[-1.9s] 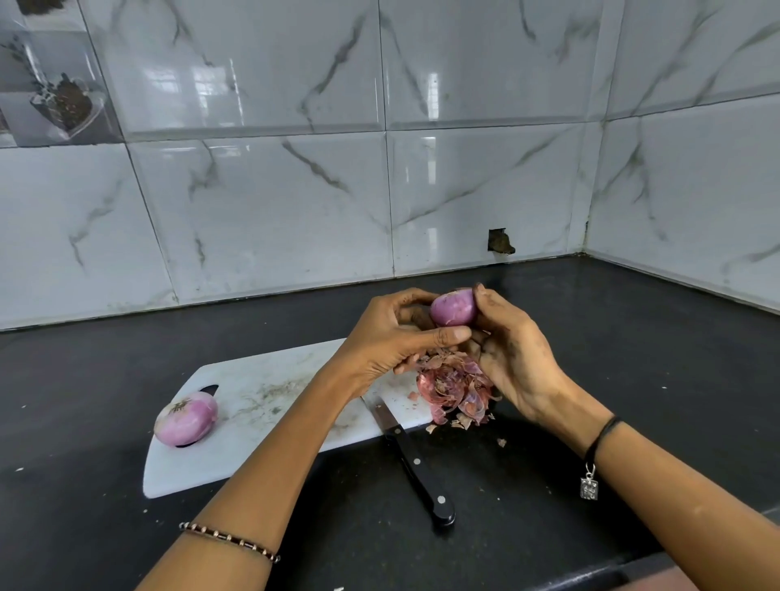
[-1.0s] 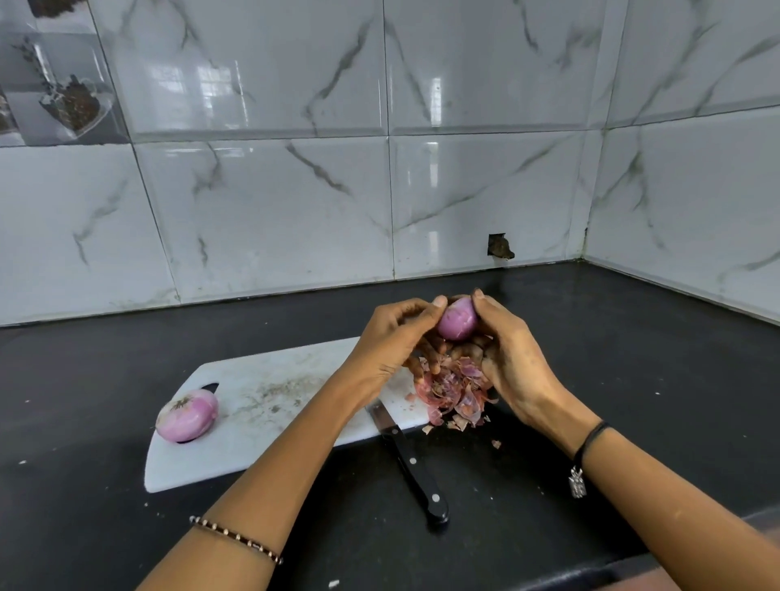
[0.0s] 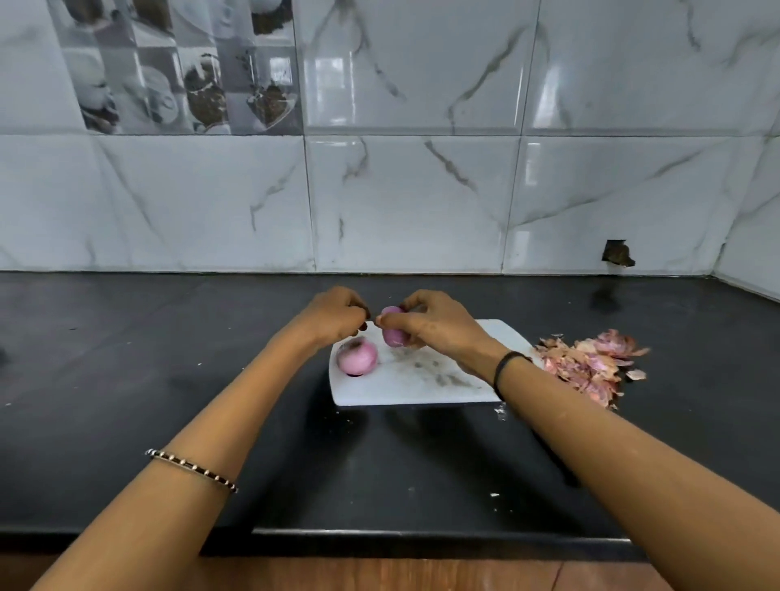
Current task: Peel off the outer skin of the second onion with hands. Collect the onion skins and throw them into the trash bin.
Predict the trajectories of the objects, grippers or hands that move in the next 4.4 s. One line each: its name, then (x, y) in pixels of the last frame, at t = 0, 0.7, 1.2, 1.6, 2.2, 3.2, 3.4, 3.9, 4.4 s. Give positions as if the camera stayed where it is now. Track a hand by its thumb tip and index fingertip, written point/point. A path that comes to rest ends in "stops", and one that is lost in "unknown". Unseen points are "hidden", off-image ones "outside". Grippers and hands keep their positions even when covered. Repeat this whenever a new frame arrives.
small purple onion: (392, 325) (360, 331) stops
black-handled knife: (561, 468) (561, 468) (561, 468) (523, 394) (509, 420) (482, 414) (466, 395) (449, 390) (447, 391)
pile of onion skins: (590, 366) (590, 366) (590, 366) (590, 366) (590, 366) (577, 381) (618, 371) stops
left hand: (357, 318)/(367, 325) (331, 329)/(345, 319) (358, 329)/(382, 319) (390, 333)/(425, 330) (447, 354)/(444, 364) (482, 407)/(461, 427) (473, 393)/(450, 410) (451, 385)/(421, 405) (459, 383)/(420, 394)
right hand: (378, 321)/(397, 317) (373, 303)/(392, 330) (455, 354)/(464, 348) (517, 390)/(525, 382) (464, 384)/(490, 380) (561, 345)/(556, 354) (516, 367)/(503, 363) (502, 392)/(498, 363) (508, 372)/(528, 352)

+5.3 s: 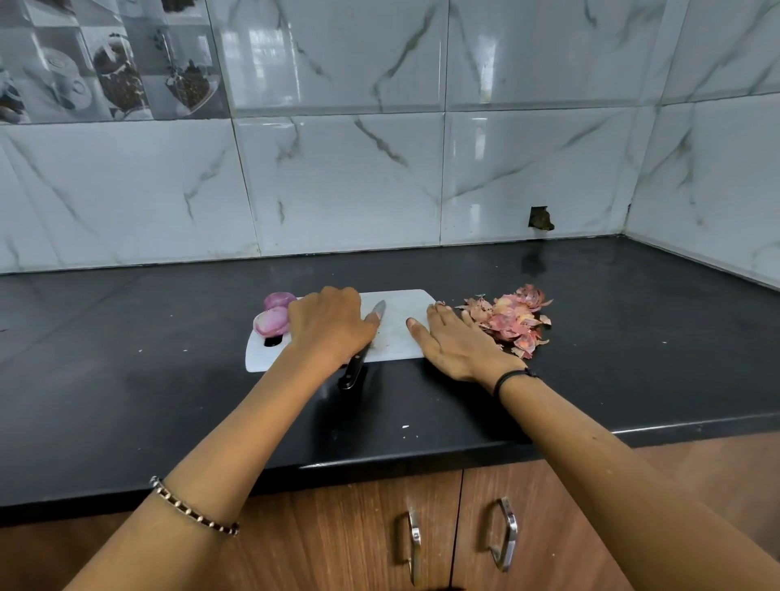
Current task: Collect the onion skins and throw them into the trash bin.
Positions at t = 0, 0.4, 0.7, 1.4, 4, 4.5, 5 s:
pile of onion skins: (509, 320) (526, 303) (514, 321) (531, 331) outside outside outside
left hand: (377, 303)/(345, 320) (414, 294)/(414, 299) (474, 282)/(473, 289) (512, 273)/(519, 296) unknown
right hand: (412, 322)/(431, 306) (459, 306)/(467, 321) (526, 274)/(523, 295) (524, 283)/(499, 300) outside outside outside

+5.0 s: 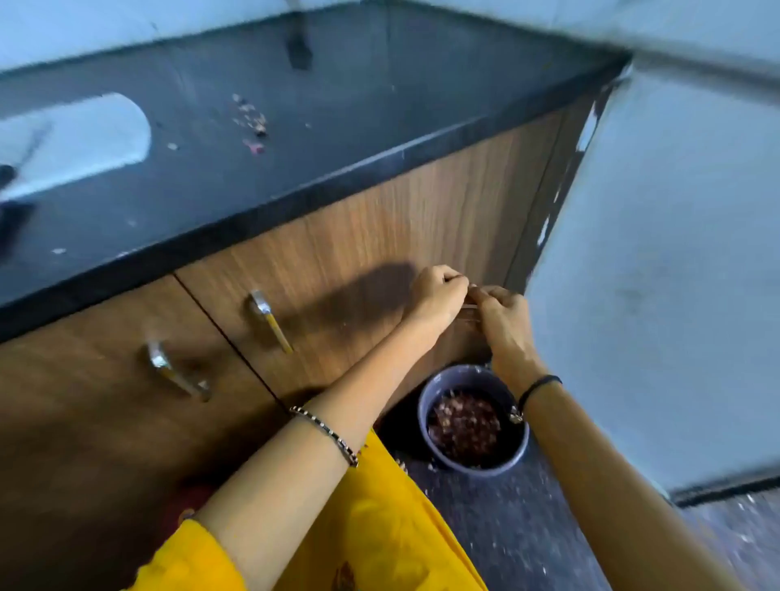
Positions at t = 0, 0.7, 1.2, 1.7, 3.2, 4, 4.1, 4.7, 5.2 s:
small onion skin scraps: (252, 123) (258, 128) (262, 131) (262, 151) (271, 143) (258, 140) (252, 139) (252, 154) (242, 144)
left hand: (462, 276)/(469, 280) (267, 50)/(287, 58) (174, 85)/(155, 82) (217, 106)/(221, 93) (155, 89)/(156, 99) (206, 127)/(227, 165) (188, 95)/(216, 156) (198, 101)/(200, 96) (196, 95)/(229, 118)
right hand: (471, 291)/(461, 297) (305, 66)/(299, 94) (228, 66)/(245, 58) (179, 60)/(192, 86) (236, 63)/(256, 67) (220, 97)/(233, 101) (257, 103)/(255, 95) (232, 100)/(243, 81) (214, 75)/(234, 102)

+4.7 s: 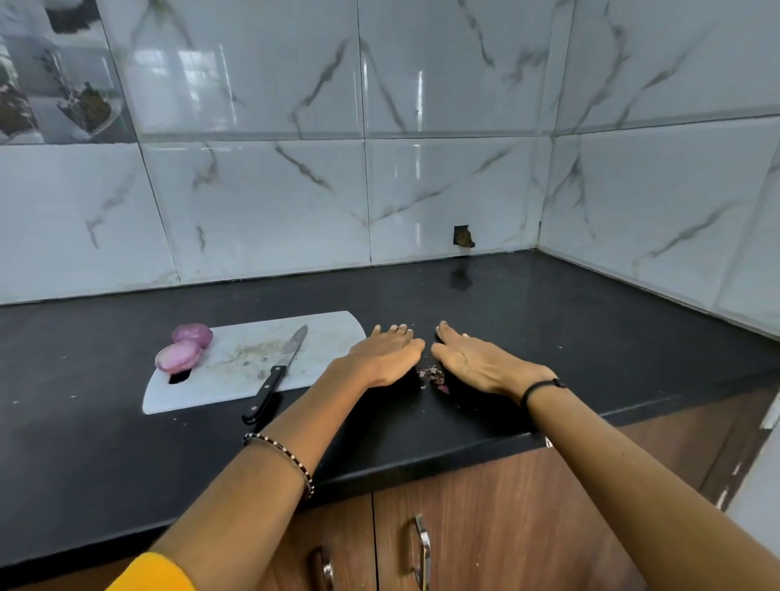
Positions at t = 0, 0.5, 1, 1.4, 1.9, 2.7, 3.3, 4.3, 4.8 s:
left hand: (411, 339)/(406, 327) (413, 337)/(423, 347) (413, 369)/(418, 391) (416, 385)/(419, 370) (414, 373)/(410, 336) (393, 365)/(392, 326) (399, 368)/(404, 332) outside outside
right hand: (436, 344)/(439, 323) (435, 333)/(433, 340) (445, 360)/(435, 369) (462, 397)/(461, 407) (434, 373)/(441, 342) (441, 381)/(429, 388) (433, 383)/(426, 385) outside outside

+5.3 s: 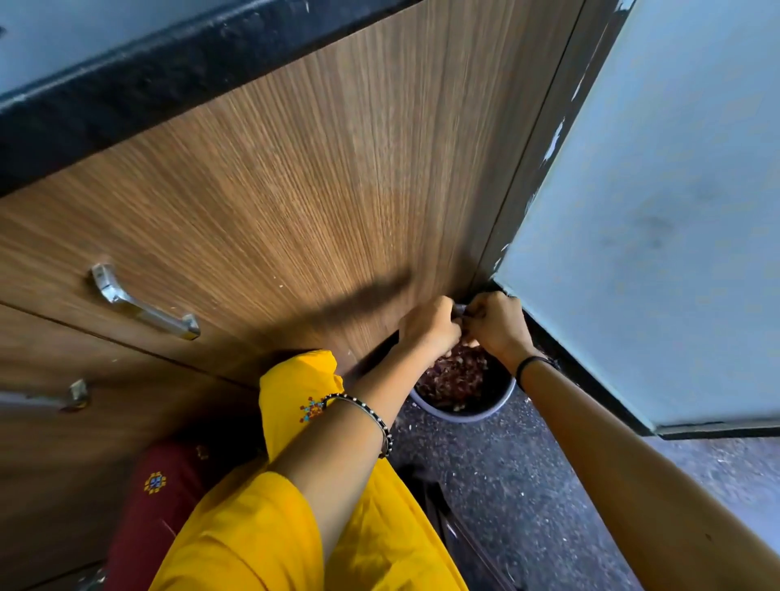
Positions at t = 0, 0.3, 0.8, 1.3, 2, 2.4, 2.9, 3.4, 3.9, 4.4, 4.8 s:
left hand: (455, 321)/(454, 314) (429, 308)/(429, 282) (415, 210)/(417, 188) outside outside outside outside outside outside (261, 112)/(289, 128) (432, 308)/(445, 309)
right hand: (469, 325)/(464, 325) (470, 320)/(465, 303) (446, 210)/(439, 192) outside outside outside outside outside outside (297, 72)/(321, 144) (460, 318)/(470, 326)

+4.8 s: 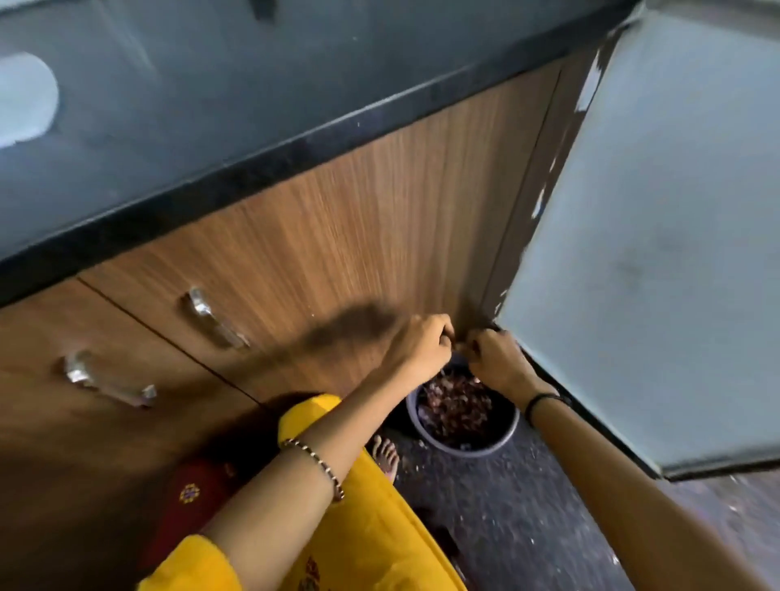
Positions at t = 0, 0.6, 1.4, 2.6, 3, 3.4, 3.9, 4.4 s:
left hand: (439, 338)/(449, 340) (441, 360)/(438, 362) (395, 266)/(394, 243) outside outside/(1, 126) (1, 149)/(2, 123) outside outside
right hand: (463, 349)/(473, 357) (474, 360)/(462, 355) (401, 240)/(409, 245) (52, 141)/(49, 103) (90, 82)/(128, 50) (91, 85)/(140, 61) (114, 42)/(132, 30) (66, 73)/(53, 91)

